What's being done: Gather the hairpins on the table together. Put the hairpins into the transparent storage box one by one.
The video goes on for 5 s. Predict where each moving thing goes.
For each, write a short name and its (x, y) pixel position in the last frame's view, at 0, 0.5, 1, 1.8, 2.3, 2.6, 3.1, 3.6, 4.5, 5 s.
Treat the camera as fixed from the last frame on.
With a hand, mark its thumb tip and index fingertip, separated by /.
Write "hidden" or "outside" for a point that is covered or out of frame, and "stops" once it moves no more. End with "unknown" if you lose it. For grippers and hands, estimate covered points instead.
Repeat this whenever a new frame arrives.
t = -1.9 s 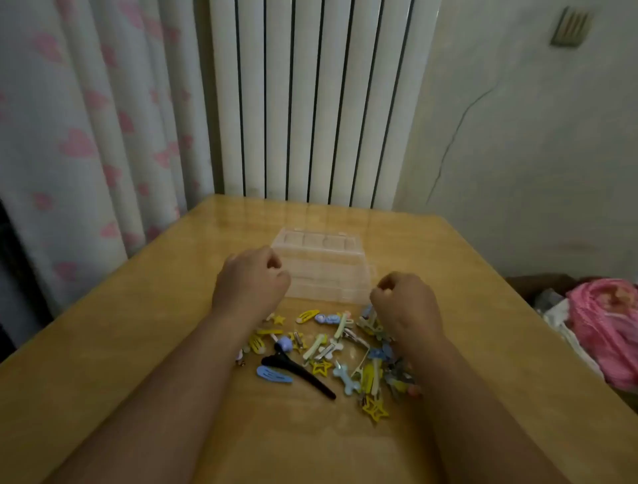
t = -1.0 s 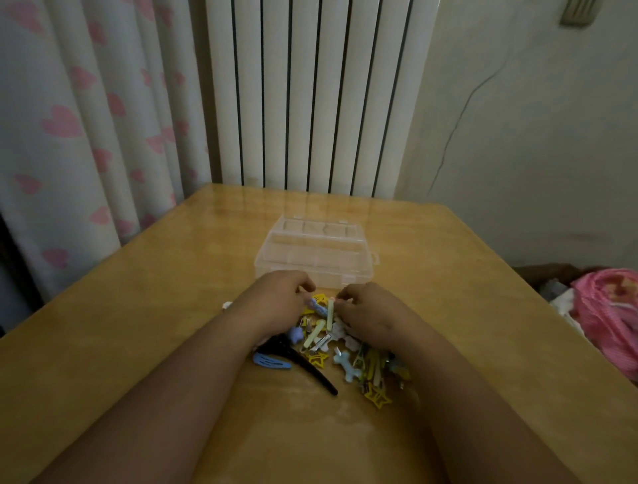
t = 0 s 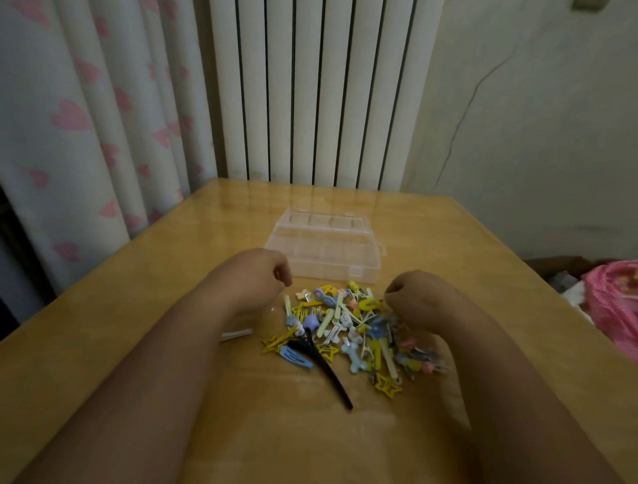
long black hair clip: (325, 367) (325, 367) (325, 367) (321, 358) (309, 349) stops
light blue bone-shaped clip: (354, 355) (354, 355) (345, 356) (333, 349) (325, 345) stops
clip with pink and yellow beads: (423, 366) (423, 366) (394, 353) (363, 341) (382, 360) stops
left hand: (279, 280)/(290, 284) (246, 337)/(261, 307) (263, 323)/(287, 303) (331, 346)/(333, 334) (298, 248)/(306, 236) (294, 251)/(294, 252) (276, 253)/(282, 249) (281, 256)/(285, 255) stops
right hand: (390, 296)/(387, 305) (393, 341)/(406, 329) (367, 344)/(384, 331) (365, 343)/(359, 311) (368, 281)/(361, 271) (359, 283)/(332, 268) (353, 288)/(335, 282) (349, 293)/(319, 279) (358, 216)/(355, 214) (356, 242)/(349, 234)

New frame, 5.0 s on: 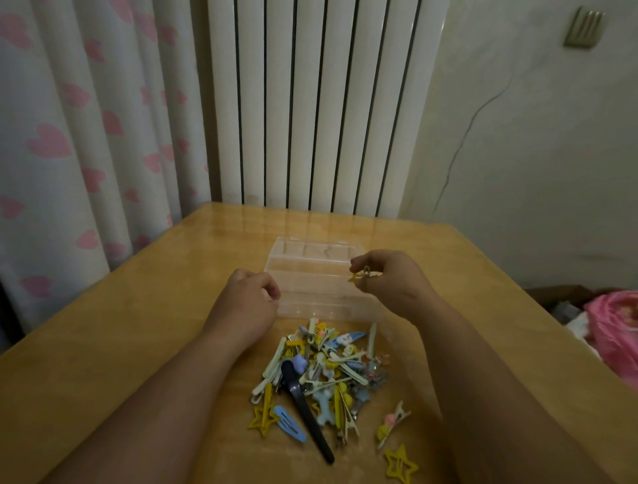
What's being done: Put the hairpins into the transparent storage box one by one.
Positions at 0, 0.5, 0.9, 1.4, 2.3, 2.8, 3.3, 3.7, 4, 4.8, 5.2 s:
right hand: (357, 280)/(350, 271) (385, 277)/(360, 274) (342, 306)/(325, 305) (340, 338)/(290, 326) (303, 333)/(291, 320) (329, 257)/(323, 252) (362, 271)/(345, 268) (326, 331)/(289, 320) (315, 346)/(268, 331) (322, 295)/(319, 295) (340, 282)/(333, 278)

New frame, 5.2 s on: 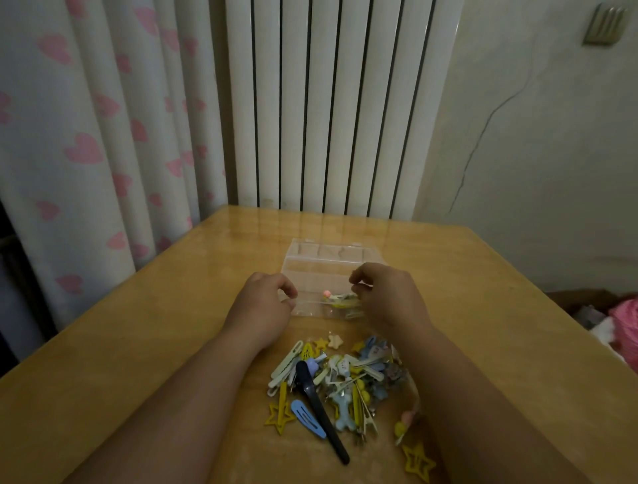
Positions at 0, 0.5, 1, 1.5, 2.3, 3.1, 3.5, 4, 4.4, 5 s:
long black hair clip: (320, 412) (320, 412) (326, 405) (321, 443) stops
right hand: (356, 282)/(349, 278) (301, 339)/(288, 323) (301, 369)/(284, 353) (316, 331)/(308, 328) (322, 363)/(310, 351) (348, 268)/(342, 262) (356, 282)/(349, 269) (351, 308)/(334, 303) (350, 337)/(333, 323) (325, 354)/(323, 321)

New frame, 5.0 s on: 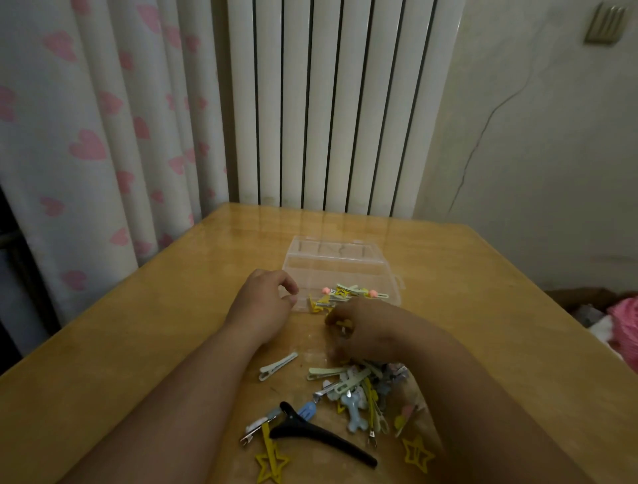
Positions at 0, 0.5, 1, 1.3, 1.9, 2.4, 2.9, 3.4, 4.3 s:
pale green flat clip: (351, 382) (332, 396) stops
right hand: (326, 349)/(324, 317) (341, 332)/(325, 331) (351, 274)/(343, 261) (354, 294)/(338, 293) (356, 358)/(341, 337) (359, 351)/(357, 340) (359, 338)/(358, 332) (359, 266)/(358, 260) (384, 327)/(371, 318)

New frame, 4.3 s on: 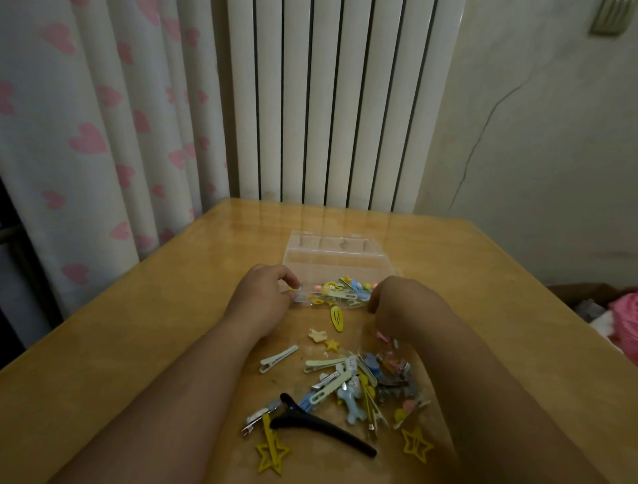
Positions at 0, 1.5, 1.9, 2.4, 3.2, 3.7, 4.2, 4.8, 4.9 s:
right hand: (384, 321)/(372, 312) (349, 357)/(337, 348) (350, 331)/(351, 325) (362, 266)/(356, 262) (326, 355)/(299, 328) (361, 352)/(322, 342) (348, 343)/(340, 342) (357, 277)/(355, 262) (363, 269)/(361, 258)

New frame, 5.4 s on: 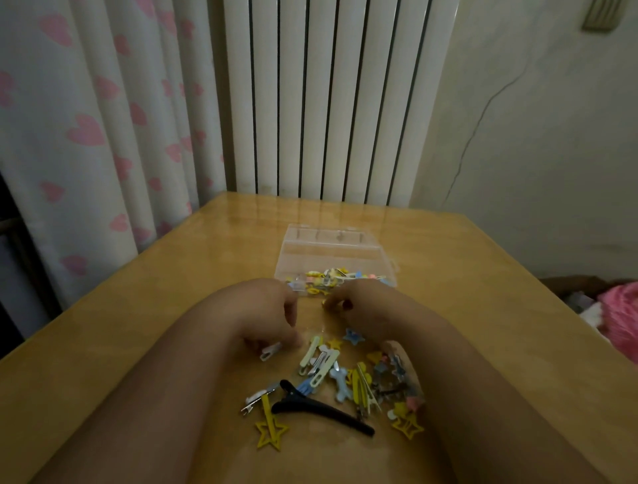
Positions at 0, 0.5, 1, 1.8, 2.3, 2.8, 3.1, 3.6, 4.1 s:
long black hair clip: (321, 409) (321, 409) (321, 409) (319, 409) (310, 350) (320, 355) stops
blue snap clip: (305, 387) (305, 387) (305, 387) (304, 387) (309, 376) (313, 366) stops
light blue bone-shaped clip: (341, 384) (341, 384) (341, 384) (340, 384) (337, 344) hidden hidden hidden hidden
white alligator clip: (274, 349) (302, 350) (302, 350) (303, 354) hidden hidden hidden hidden hidden
yellow oval snap clip: (331, 305) (331, 305) (337, 320) (347, 348) hidden hidden hidden hidden hidden
blue star clip: (353, 336) (353, 336) (353, 336) (364, 355) hidden hidden hidden hidden hidden
silver clip with white ornament: (258, 398) (258, 398) (258, 398) (258, 398) (258, 398) (258, 398) (278, 340) stops
pale green flat clip: (325, 367) (325, 367) (325, 367) (325, 369) (324, 343) hidden hidden hidden hidden
left hand: (301, 342)/(291, 326) (319, 311)/(326, 305) (287, 322)/(299, 329) (307, 446)/(320, 324) (332, 363)/(330, 311) (254, 293)/(269, 293) (284, 317)/(296, 315) (291, 265)/(295, 264) (285, 271)/(291, 272)
right hand: (355, 308)/(322, 303) (366, 326)/(352, 317) (345, 328)/(325, 332) (355, 436)/(359, 322) (325, 374)/(340, 309) (343, 300)/(338, 300) (353, 302)/(339, 303) (335, 318)/(335, 304) (331, 334)/(314, 322)

